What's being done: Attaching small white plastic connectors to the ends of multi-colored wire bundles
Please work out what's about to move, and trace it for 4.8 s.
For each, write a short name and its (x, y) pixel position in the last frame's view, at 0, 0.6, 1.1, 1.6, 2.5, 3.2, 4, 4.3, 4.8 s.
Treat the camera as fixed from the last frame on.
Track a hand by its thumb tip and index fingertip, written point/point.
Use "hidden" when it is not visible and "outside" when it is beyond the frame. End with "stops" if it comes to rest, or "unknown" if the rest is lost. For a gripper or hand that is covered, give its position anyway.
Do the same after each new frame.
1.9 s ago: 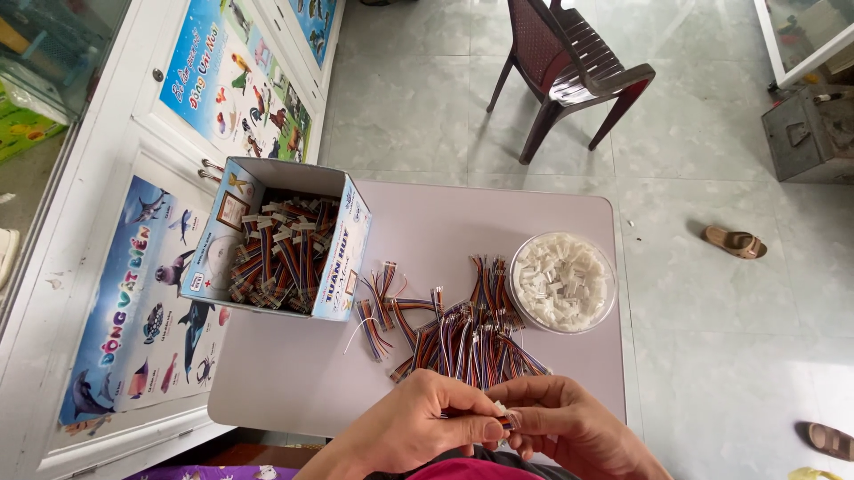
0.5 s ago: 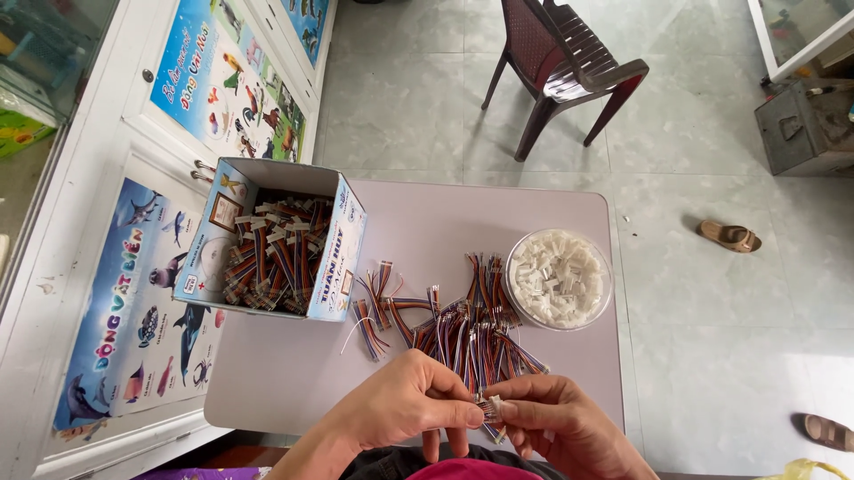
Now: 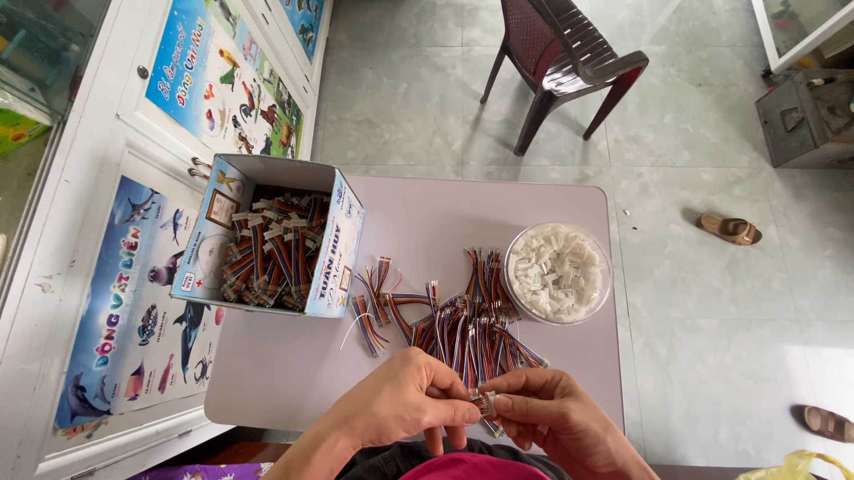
multi-colored wire bundle: (476, 404) (477, 404) (471, 395) (462, 394) (280, 236) hidden hidden hidden hidden
multi-colored wire bundle: hidden hidden hidden hidden hidden hidden (470, 363) (429, 353) (425, 339)
left hand: (478, 417)/(467, 434) (481, 414)/(473, 428) (479, 412)/(472, 429) (466, 403)/(448, 430) (297, 238)/(267, 208) (300, 242)/(289, 230) (362, 308)/(367, 301) (438, 378)/(441, 382) (432, 353)/(449, 359)
right hand: (494, 406)/(482, 396) (492, 403)/(483, 396) (484, 400)/(479, 395) (474, 402)/(469, 396) (459, 397)/(488, 387) (455, 391)/(493, 389) (482, 380)/(480, 403) (448, 379)/(456, 444) (440, 392)/(428, 410)

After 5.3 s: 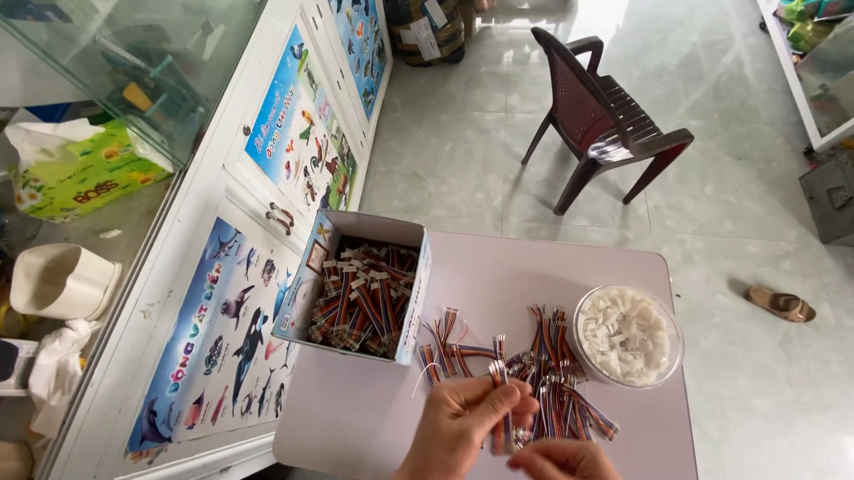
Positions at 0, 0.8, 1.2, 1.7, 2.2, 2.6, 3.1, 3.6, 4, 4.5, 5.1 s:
multi-colored wire bundle: (502, 407) (471, 469) (487, 402) (508, 419) (521, 460) (508, 451) (511, 448) (510, 439) (506, 434) (503, 431) (370, 296)
small white plastic connector: hidden hidden (520, 423) (516, 419) (521, 451) (521, 449) (522, 449) (518, 445) (513, 438) (510, 435) (380, 270)
left hand: (517, 394)/(533, 398) (509, 433)/(517, 452) (493, 406)/(509, 418) (514, 438)/(523, 445) (525, 470)/outside (510, 458)/(507, 475) (513, 460)/(506, 474) (514, 454)/(501, 472) (511, 444)/(504, 465) (504, 438)/(490, 469) (387, 298)/(368, 268)
right hand: (514, 457)/(508, 472) (500, 402)/(487, 425) (530, 414)/(505, 382) (521, 424)/(508, 406) (524, 454)/(509, 441) (527, 454)/(508, 437) (526, 455)/(512, 436) (518, 448)/(510, 443) (511, 444)/(507, 440) (507, 443)/(502, 438) (531, 420)/(530, 427)

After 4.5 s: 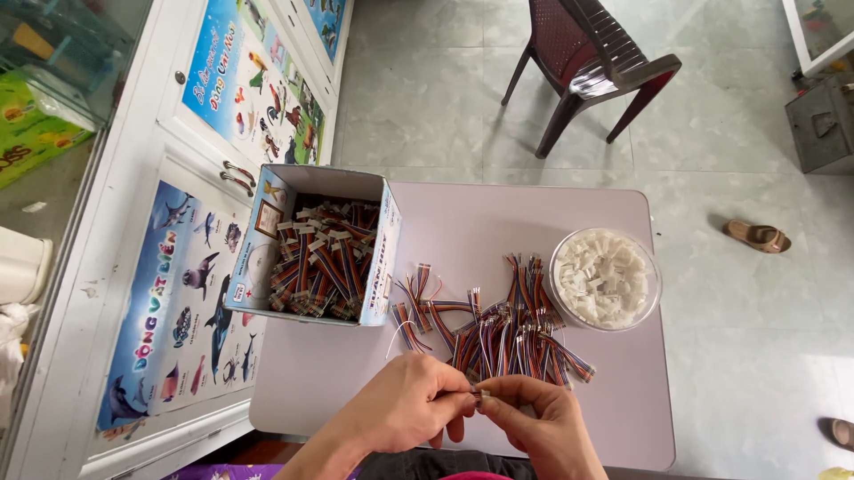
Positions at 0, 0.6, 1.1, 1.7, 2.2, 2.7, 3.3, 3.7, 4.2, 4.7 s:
multi-colored wire bundle: (474, 393) (325, 262) stops
multi-colored wire bundle: hidden (523, 422) (522, 418) (507, 370) (492, 422) (499, 391) (494, 414) (499, 421) (488, 418) (489, 417)
small white plastic connector: (483, 395) (336, 232) hidden hidden hidden hidden hidden hidden hidden hidden
left hand: (475, 401)/(460, 434) (345, 263)/(324, 231) (499, 399)/(507, 391) (528, 394)/(542, 392) (517, 393)/(534, 397) (511, 397)/(518, 416) (498, 422)/(505, 441) (497, 428)/(505, 441) (491, 424)/(487, 443) (492, 430)/(487, 449)
right hand: (482, 401)/(477, 396) (507, 375)/(506, 381) (504, 386)/(517, 400) (515, 401)/(516, 431) (533, 373)/(509, 398) (513, 371)/(493, 382) (506, 403)/(485, 388) (506, 411)/(481, 392) (510, 417)/(490, 400) (509, 418)/(492, 400)

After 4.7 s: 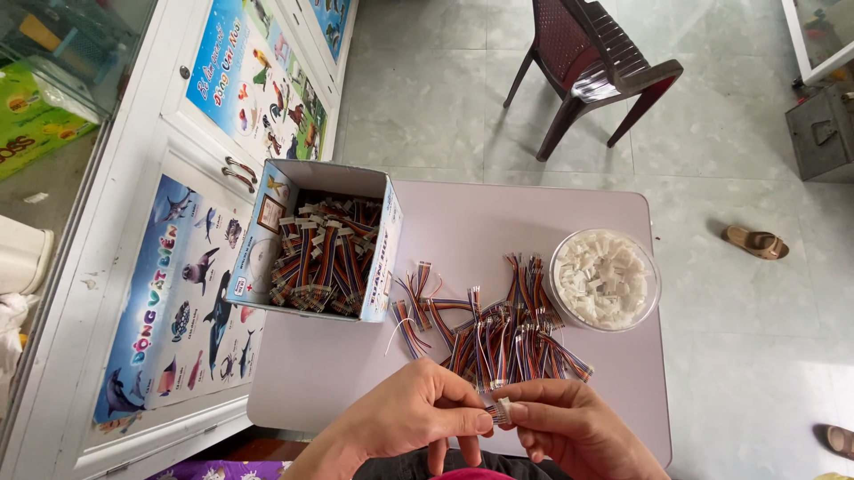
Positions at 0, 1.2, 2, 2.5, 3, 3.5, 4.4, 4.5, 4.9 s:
multi-colored wire bundle: (490, 413) (475, 402) (330, 243) (320, 249) stops
multi-colored wire bundle: hidden hidden (521, 416) (515, 412) (502, 354) (481, 402) (486, 361) (483, 363) (491, 405)
small white plastic connector: (503, 409) (486, 403) (339, 220) hidden hidden hidden hidden hidden hidden
small white plastic connector: hidden hidden hidden hidden hidden hidden (528, 376) (524, 377) (500, 399)
left hand: (494, 425)/(488, 444) (475, 411)/(465, 441) (349, 253)/(321, 204) (498, 406)/(501, 393) (518, 381)/(529, 398) (505, 378)/(522, 379) (496, 370)/(507, 385) (490, 368)/(498, 391) (497, 415)/(501, 437)
right hand: (510, 415)/(492, 397) (486, 408)/(477, 402) (532, 379)/(528, 378) (505, 387)/(509, 391) (509, 396)/(497, 404) (522, 375)/(501, 393) (532, 379)/(513, 336) (524, 386)/(511, 347) (505, 404)/(489, 390)

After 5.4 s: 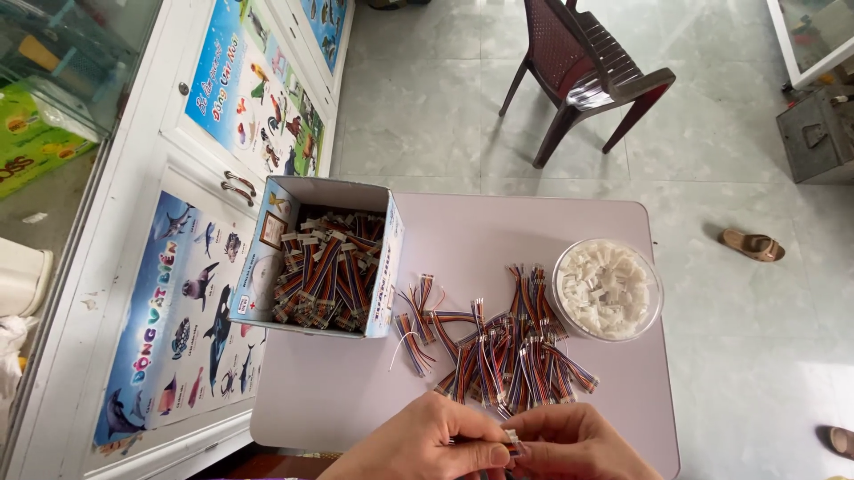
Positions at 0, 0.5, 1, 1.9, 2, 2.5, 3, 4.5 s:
multi-colored wire bundle: (507, 451) (506, 438) (503, 437) (497, 419) (492, 416) (482, 417) (472, 409) hidden
small white plastic connector: (512, 437) (518, 434) (513, 434) (508, 420) (502, 421) (489, 419) (480, 411) hidden
left hand: (513, 459)/(490, 479) (507, 449)/(501, 470) (507, 445)/(497, 462) (500, 428)/(496, 447) (494, 426)/(489, 454) (484, 425)/(460, 451) (468, 418)/(458, 445) (360, 275)/(346, 257)
right hand: (517, 451)/(499, 434) (524, 439)/(506, 425) (521, 442)/(505, 426) (508, 426)/(499, 420) (501, 428)/(495, 422) (488, 427)/(482, 419) (477, 419)/(467, 418) (638, 242)/(617, 268)

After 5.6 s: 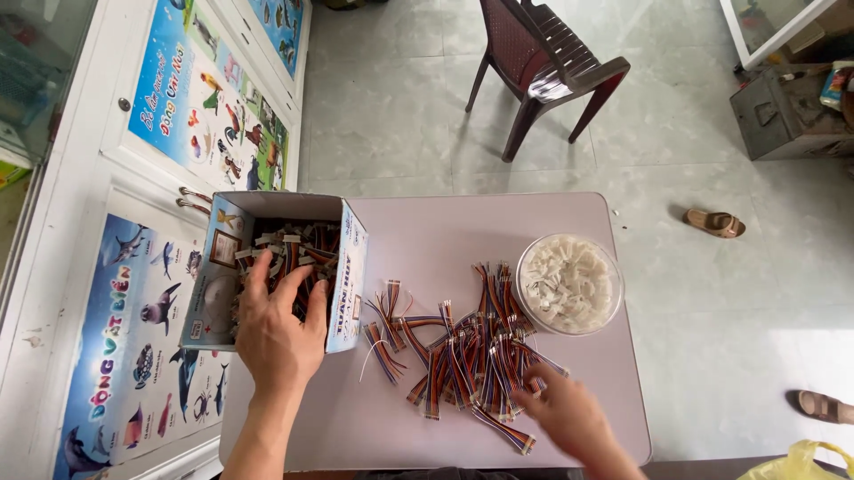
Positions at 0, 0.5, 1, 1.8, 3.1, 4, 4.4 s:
multi-colored wire bundle: (504, 428) (500, 425) (467, 368) (469, 448) (463, 428) (461, 435) (447, 448)
small white plastic connector: hidden hidden hidden hidden (482, 415) (469, 424) (484, 439)
left hand: (319, 286)/(307, 270) (414, 358)/(420, 352) (469, 392)/(474, 408) (493, 433)/(458, 460) (466, 436)/(471, 451) (464, 449)/(476, 452) (469, 463)/outside
right hand: (511, 394)/(524, 386) (503, 409)/(512, 415) (496, 405)/(472, 426) (482, 390)/(470, 421) (495, 396)/(476, 395) (473, 431)/(457, 420) (481, 436)/(473, 421)

